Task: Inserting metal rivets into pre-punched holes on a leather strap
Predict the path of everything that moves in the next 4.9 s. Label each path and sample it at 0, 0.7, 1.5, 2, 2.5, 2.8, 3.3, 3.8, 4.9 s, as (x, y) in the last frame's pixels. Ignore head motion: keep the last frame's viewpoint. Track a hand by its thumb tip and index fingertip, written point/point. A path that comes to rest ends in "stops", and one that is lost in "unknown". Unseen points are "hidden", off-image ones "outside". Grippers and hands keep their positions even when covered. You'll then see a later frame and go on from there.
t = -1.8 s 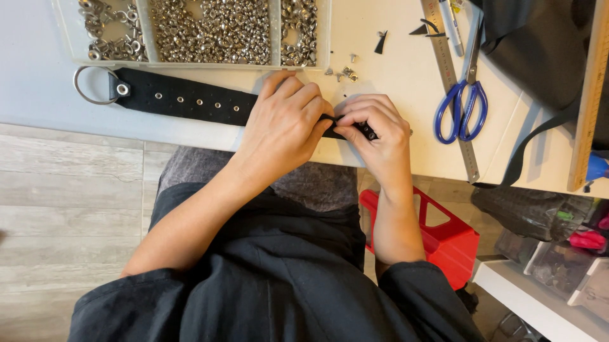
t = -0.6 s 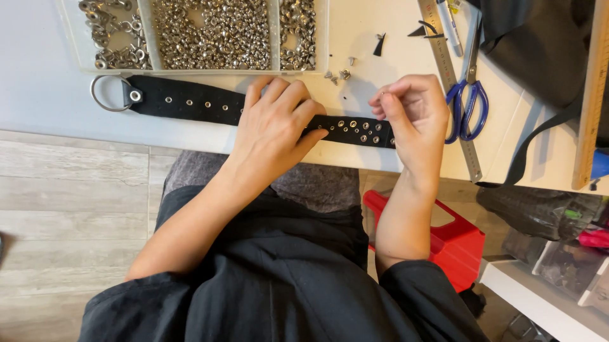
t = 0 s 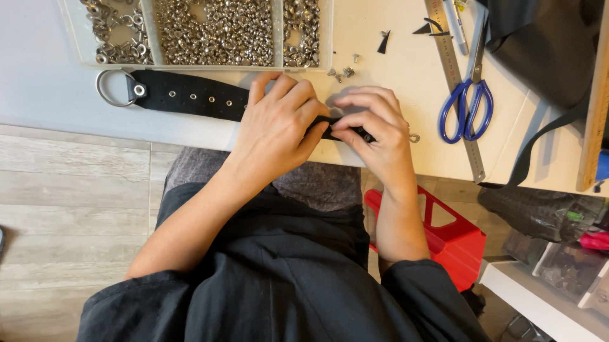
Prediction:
black leather strap with metal ring: (259, 107) (258, 107) (261, 113) (266, 112) (266, 112) (266, 113) (265, 114) (266, 113) (270, 116)
small silver rivet: (347, 71) (347, 71) (346, 73) (329, 125) (349, 92) (350, 92) (342, 94) (328, 126) hidden
left hand: (329, 117)/(319, 115) (325, 120)/(316, 121) (316, 132)/(305, 114) (319, 122)/(314, 117) (318, 120)/(312, 116) (318, 119)/(311, 116) (319, 120)/(311, 116) (320, 117)/(312, 116) (308, 135)/(300, 110)
right hand: (332, 128)/(337, 126) (329, 128)/(334, 115) (348, 74)/(353, 70) (319, 133)/(334, 124) (344, 94)/(348, 81) (352, 91)/(353, 84) (342, 94)/(348, 90) (326, 126)/(332, 125) (345, 113)/(352, 108)

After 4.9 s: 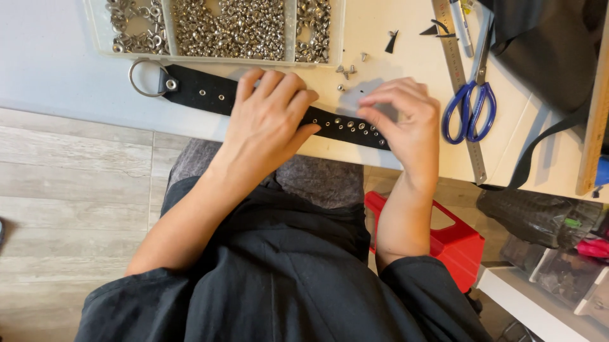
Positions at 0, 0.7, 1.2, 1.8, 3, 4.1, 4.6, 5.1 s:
black leather strap with metal ring: (280, 109) (284, 109) (284, 109) (290, 112) (300, 113) (307, 118) (307, 123) (310, 123)
small silver rivet: (341, 87) (329, 119) hidden hidden hidden hidden hidden hidden
small silver rivet: hidden hidden hidden hidden (353, 72) (320, 122) hidden hidden
left hand: (316, 130)/(309, 104) (323, 115)/(314, 109) (320, 113)/(312, 112) (309, 121)/(298, 106) (314, 120)/(308, 115) (310, 119)/(303, 111) (310, 118)/(302, 117) (295, 121)/(285, 104)
right hand: (353, 109)/(361, 103) (327, 119)/(333, 122) (324, 116)/(337, 113) (355, 73)/(361, 72) (320, 113)/(327, 114) (314, 124)/(323, 122) (310, 120)/(319, 117) (334, 68)/(344, 67)

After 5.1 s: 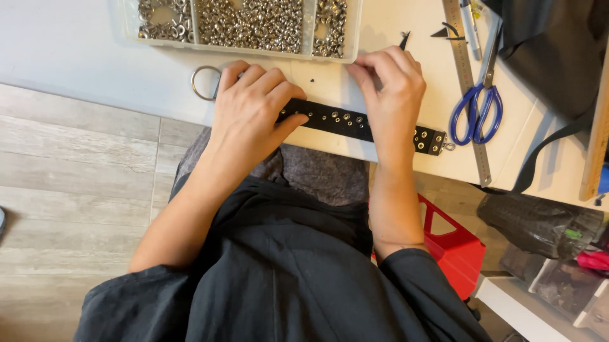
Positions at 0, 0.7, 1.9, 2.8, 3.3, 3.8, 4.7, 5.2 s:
black leather strap with metal ring: (322, 118) (327, 115) (329, 115) (327, 114) (329, 114) (335, 117) (329, 115) (344, 115)
small silver rivet: (378, 53) (378, 53) hidden (309, 106) hidden hidden hidden hidden
small silver rivet: (348, 65) (322, 112) hidden hidden hidden hidden hidden hidden
left hand: (307, 116)/(298, 99) (315, 110)/(311, 107) (301, 107)/(291, 91) (303, 104)/(295, 102) (309, 108)/(294, 84) (298, 107)/(290, 87) (299, 109)/(287, 78) (299, 108)/(286, 89)
right hand: (346, 65)/(357, 65) (316, 121)/(327, 115) (374, 54)/(385, 51) (307, 111)/(317, 96) (294, 70)/(297, 52) (174, 0)/outside unknown

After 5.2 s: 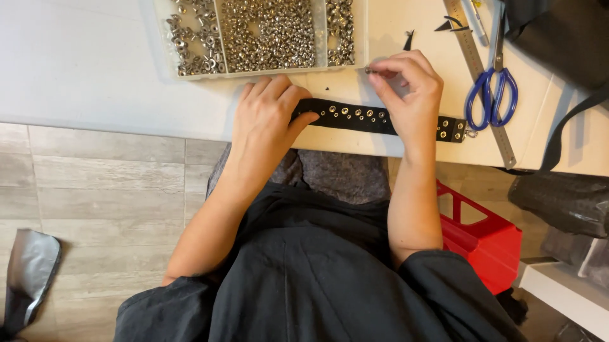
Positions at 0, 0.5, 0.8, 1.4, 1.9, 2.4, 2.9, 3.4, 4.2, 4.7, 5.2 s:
black leather strap with metal ring: (360, 117) (365, 118) (365, 121) (364, 120) (361, 117) (359, 121) (361, 126) (355, 121) (355, 128) (349, 124) (348, 125)
small silver rivet: hidden (364, 100) (346, 105) (334, 113) (329, 114) hidden hidden hidden hidden hidden hidden
small silver rivet: hidden (373, 73) (373, 73) (373, 73) (373, 73) (373, 73) (373, 73) (325, 116) hidden hidden hidden
small silver rivet: hidden (369, 66) (369, 66) (369, 66) (369, 66) (369, 66) (369, 66) (369, 66) (369, 66) (354, 98) (305, 122)
left hand: (318, 116)/(305, 101) (330, 114)/(324, 105) (326, 114)/(325, 102) (318, 116)/(320, 102) (318, 116)/(319, 108) (319, 116)/(319, 115) (315, 126)/(302, 109) (311, 120)/(305, 112) (301, 133)/(297, 93) (295, 131)/(286, 112) (289, 119)/(287, 111)
right hand: (370, 74)/(373, 66) (352, 105)/(363, 96) (340, 109)/(353, 107) (332, 112)/(337, 113) (326, 116)/(333, 105) (323, 115)/(330, 111) (368, 84)/(381, 74) (319, 119)/(327, 116) (361, 74)/(373, 67) (357, 94)/(360, 94) (302, 123)/(307, 118)

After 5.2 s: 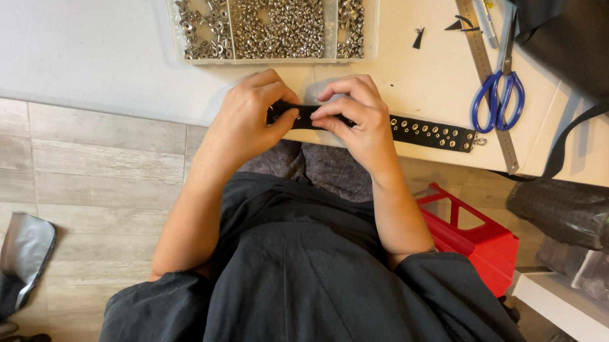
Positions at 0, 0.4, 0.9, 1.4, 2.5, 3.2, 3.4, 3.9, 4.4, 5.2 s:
black leather strap with metal ring: (354, 122) (351, 117) (356, 121) (359, 122) (362, 123) (351, 125) (352, 122) (349, 118) (336, 126) (339, 125)
left hand: (295, 113)/(294, 105) (293, 115)/(293, 108) (291, 112)/(291, 107) (284, 102)/(290, 109) (285, 101)/(288, 112) (260, 105)/(262, 100) (261, 106)/(264, 103) (260, 95)/(265, 101) (257, 124)/(228, 88) (262, 120)/(247, 109)
right hand: (309, 117)/(314, 113) (304, 118)/(315, 103) (302, 113)/(306, 100) (305, 114)/(308, 114) (301, 107)/(298, 99) (390, 128)/(398, 121) (390, 122)/(401, 114) (317, 116)/(323, 107) (324, 93)/(322, 79) unknown

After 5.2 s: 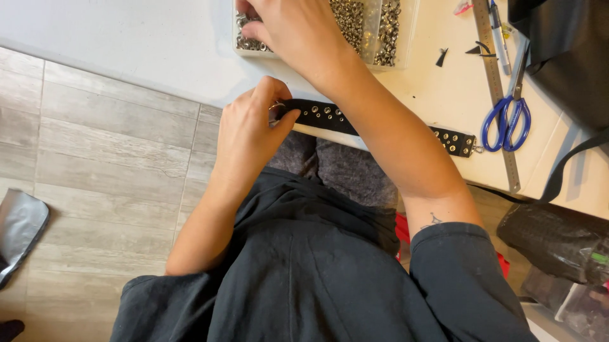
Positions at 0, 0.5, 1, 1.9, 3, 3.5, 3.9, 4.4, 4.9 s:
black leather strap with metal ring: (366, 124) (366, 123) (365, 120) (365, 117) (367, 115) (374, 109) stops
left hand: (293, 113)/(281, 100) (288, 118)/(291, 95) (283, 117)/(286, 93) (285, 120)/(288, 98) (281, 108)/(282, 91) (275, 101)/(283, 107) (261, 100)/(281, 101) (300, 125)/(310, 123) (353, 143)/(358, 131)

